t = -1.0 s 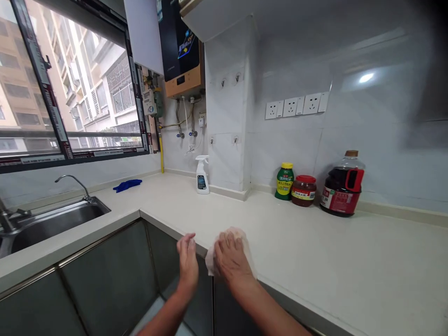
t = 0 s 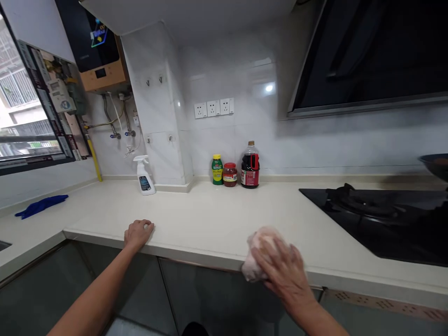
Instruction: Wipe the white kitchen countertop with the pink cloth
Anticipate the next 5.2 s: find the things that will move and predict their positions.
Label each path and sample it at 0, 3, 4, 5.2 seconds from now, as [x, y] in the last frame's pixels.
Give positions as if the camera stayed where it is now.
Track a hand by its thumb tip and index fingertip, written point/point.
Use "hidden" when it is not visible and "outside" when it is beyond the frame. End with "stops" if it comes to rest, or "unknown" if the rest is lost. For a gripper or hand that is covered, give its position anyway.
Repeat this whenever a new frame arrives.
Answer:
pink cloth: [262, 252] [293, 255] [328, 236] [310, 216]
right hand: [266, 279]/[254, 252] [307, 272]/[288, 251] [316, 234]/[319, 221] [306, 212]/[306, 205]

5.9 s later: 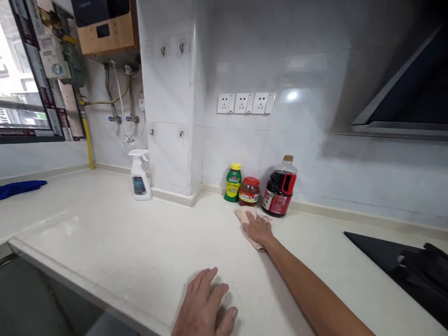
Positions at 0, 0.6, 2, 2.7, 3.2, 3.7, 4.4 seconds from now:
pink cloth: [251, 227] [215, 256] outside outside outside outside outside
left hand: [228, 307]/[227, 292] [213, 294]/[216, 278] [222, 295]/[222, 281] [208, 278]/[213, 274] [217, 286]/[217, 282] [224, 301]/[224, 293] outside
right hand: [245, 223]/[248, 212] [212, 264]/[210, 240] [387, 328]/[387, 301] outside outside outside outside

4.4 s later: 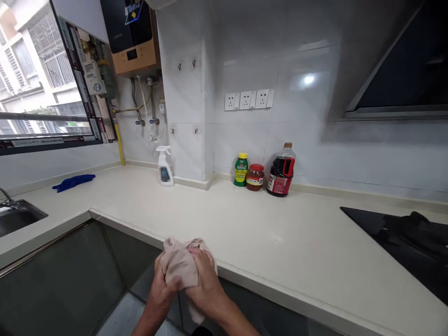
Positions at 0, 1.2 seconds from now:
pink cloth: [186, 270] [129, 318]
left hand: [174, 272]/[172, 251] [121, 260]/[133, 260]
right hand: [189, 291]/[182, 259] [158, 279]/[163, 262]

